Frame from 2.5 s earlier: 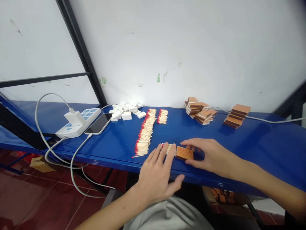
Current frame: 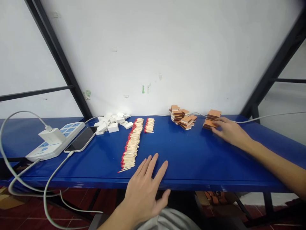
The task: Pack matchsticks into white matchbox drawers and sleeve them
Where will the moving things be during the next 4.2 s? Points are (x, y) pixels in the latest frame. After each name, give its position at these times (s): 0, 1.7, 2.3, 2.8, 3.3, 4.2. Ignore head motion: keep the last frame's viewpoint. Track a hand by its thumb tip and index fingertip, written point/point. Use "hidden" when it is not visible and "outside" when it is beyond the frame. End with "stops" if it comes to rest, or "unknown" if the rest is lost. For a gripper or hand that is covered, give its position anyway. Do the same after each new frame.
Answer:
empty white matchbox drawer: hidden hidden (161, 167) (154, 168) stops
brown matchbox sleeve: hidden hidden (191, 121) (175, 141) (176, 136) (176, 136)
brown matchbox sleeve: hidden hidden (173, 127) (173, 127) (172, 127) (182, 120)
left hand: (164, 189)/(167, 162) (126, 124)/(126, 125) (155, 172)/(158, 177) (148, 175)/(152, 177) (143, 186)/(151, 182) unknown
right hand: (212, 127)/(212, 125) (190, 125)/(185, 122) (193, 127)/(188, 122) (173, 142)/(170, 138) (175, 130)/(178, 129) (182, 123)/(183, 121)

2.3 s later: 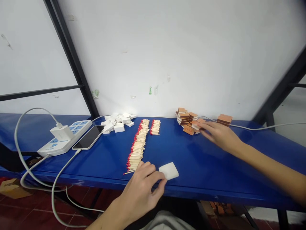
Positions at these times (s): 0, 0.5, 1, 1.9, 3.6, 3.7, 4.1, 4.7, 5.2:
empty white matchbox drawer: (169, 171) (162, 172) stops
brown matchbox sleeve: (201, 125) (185, 145) (186, 141) stops
brown matchbox sleeve: (189, 130) (189, 130) (182, 130) (191, 123) hidden hidden hidden hidden hidden
left hand: (162, 177)/(165, 182) (155, 179)/(159, 181) (149, 190)/(159, 187) unknown
right hand: (202, 131)/(197, 126) (181, 146)/(177, 142) (183, 134)/(185, 132) (189, 126)/(190, 125) (156, 134)/(154, 126) (156, 135)/(153, 126) (155, 135)/(151, 127) (156, 133)/(151, 133) (157, 132)/(153, 131)

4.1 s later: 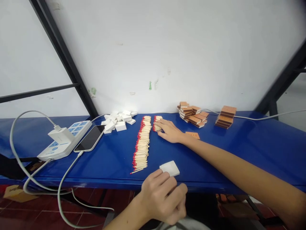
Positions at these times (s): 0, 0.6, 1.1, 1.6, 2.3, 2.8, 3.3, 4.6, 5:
right hand: (159, 131)/(153, 124) (159, 130)/(154, 129) (160, 128)/(155, 127) (161, 128)/(159, 131) (162, 129)/(159, 129) (160, 129)/(156, 126) (159, 132)/(158, 133) (160, 133)/(159, 136) (159, 133)/(159, 136)

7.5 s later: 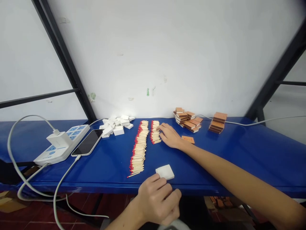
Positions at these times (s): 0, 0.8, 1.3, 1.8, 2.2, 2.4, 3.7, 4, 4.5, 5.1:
left hand: (172, 197)/(177, 196) (173, 199)/(178, 196) (173, 197)/(179, 196) (172, 197)/(179, 196) (172, 198)/(179, 196) (173, 197)/(179, 196) (172, 190)/(179, 188) (173, 190)/(179, 188) (174, 191)/(178, 189) (174, 192)/(179, 190)
right hand: (162, 133)/(157, 131) (160, 143)/(159, 143) (160, 143)/(158, 144) (161, 144)/(160, 144) (162, 144)/(158, 144) (163, 144)/(157, 144) (161, 145)/(157, 143) stops

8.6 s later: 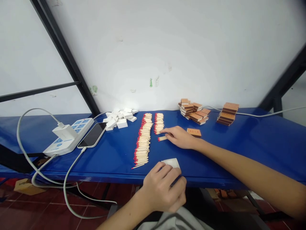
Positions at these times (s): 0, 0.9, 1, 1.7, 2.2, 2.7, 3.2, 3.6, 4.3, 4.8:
right hand: (167, 135)/(159, 133) (166, 134)/(158, 134) (166, 134)/(158, 134) (167, 134)/(161, 135) (163, 132)/(165, 135) (164, 131)/(164, 134) (163, 132)/(162, 133) (164, 133)/(163, 135) (165, 135)/(162, 135) (163, 137)/(163, 138)

